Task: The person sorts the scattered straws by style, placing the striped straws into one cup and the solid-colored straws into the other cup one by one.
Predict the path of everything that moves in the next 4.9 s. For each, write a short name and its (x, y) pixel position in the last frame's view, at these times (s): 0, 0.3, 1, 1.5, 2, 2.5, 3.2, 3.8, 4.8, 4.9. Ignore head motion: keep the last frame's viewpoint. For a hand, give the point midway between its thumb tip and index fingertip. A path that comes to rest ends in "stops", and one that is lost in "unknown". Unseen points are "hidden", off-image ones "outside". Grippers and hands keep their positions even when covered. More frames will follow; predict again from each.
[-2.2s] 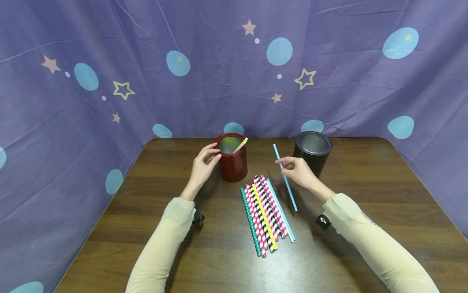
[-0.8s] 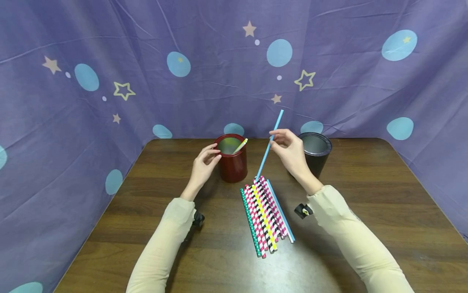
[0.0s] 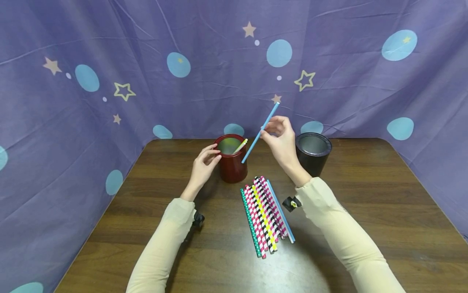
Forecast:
light blue straw: (260, 133) (259, 127) (250, 130) (237, 149) stops
right hand: (260, 127) (257, 121) (248, 125) (246, 128) (249, 140) (252, 152) (256, 169) (262, 179) (267, 190) (268, 190)

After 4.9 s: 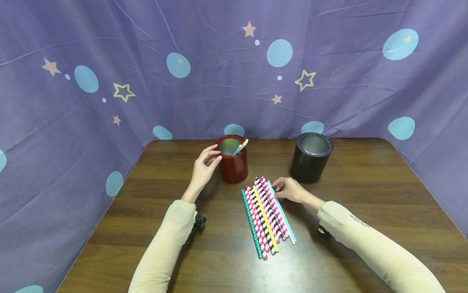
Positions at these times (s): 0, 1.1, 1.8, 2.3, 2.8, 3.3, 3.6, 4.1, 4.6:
light blue straw: (282, 210) (286, 207) (289, 205) (289, 199) (288, 193) (287, 181) (285, 173) (280, 158) (272, 147)
right hand: (268, 191) (271, 190) (272, 188) (271, 183) (273, 175) (276, 165) (278, 158) (277, 148) (273, 138)

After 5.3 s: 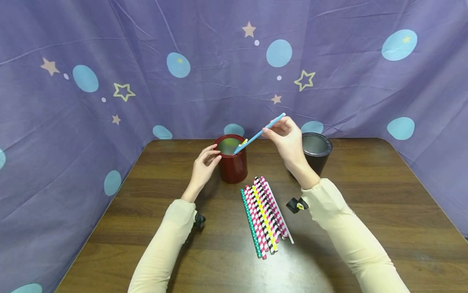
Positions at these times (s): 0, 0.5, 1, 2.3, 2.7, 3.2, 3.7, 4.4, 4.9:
light blue straw: (260, 133) (250, 137) (243, 144) (239, 148) stops
right hand: (262, 127) (252, 132) (244, 135) (250, 153) (253, 164) (258, 173) (262, 182) (266, 190) (266, 193)

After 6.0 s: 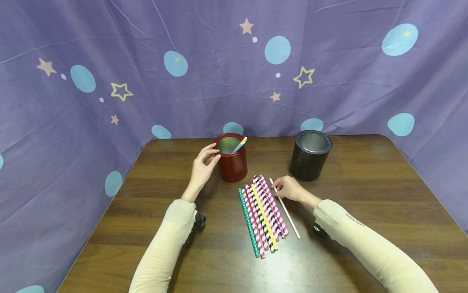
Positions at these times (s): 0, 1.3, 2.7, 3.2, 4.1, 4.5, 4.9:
white straw: (284, 208) (286, 200) (279, 164) (274, 155) (263, 142) (256, 136) (250, 136)
right hand: (269, 191) (271, 181) (274, 149) (271, 143) (263, 132) (256, 129) (251, 129)

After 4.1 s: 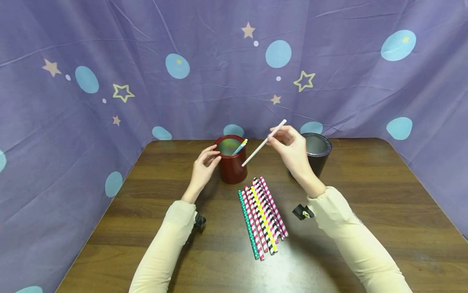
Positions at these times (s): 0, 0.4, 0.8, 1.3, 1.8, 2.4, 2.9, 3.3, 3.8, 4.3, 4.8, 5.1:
white straw: (264, 143) (257, 137) (251, 138) (243, 144) (238, 149) (231, 152) stops
left hand: (214, 155) (214, 155) (214, 155) (214, 155) (214, 155) (214, 155) (213, 153) (216, 159) (234, 176) (241, 194) (241, 205) (241, 209)
right hand: (264, 134) (257, 131) (252, 131) (245, 135) (239, 139) (247, 145) (265, 150) (283, 150) (306, 149) (318, 150) stops

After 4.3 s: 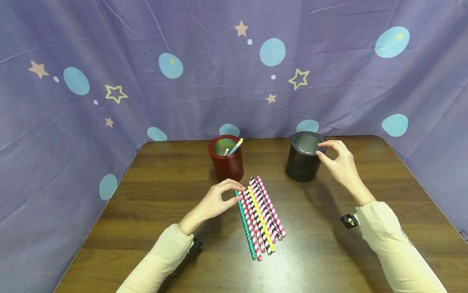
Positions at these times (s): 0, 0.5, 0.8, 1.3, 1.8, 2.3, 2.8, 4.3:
green polka-dot straw: (245, 224) (245, 224) (245, 224) (245, 224) (243, 224) (243, 224) (243, 225) (257, 196)
left hand: (236, 194) (237, 205) (238, 209) (238, 214) (238, 218) (237, 221) (238, 222) (251, 197)

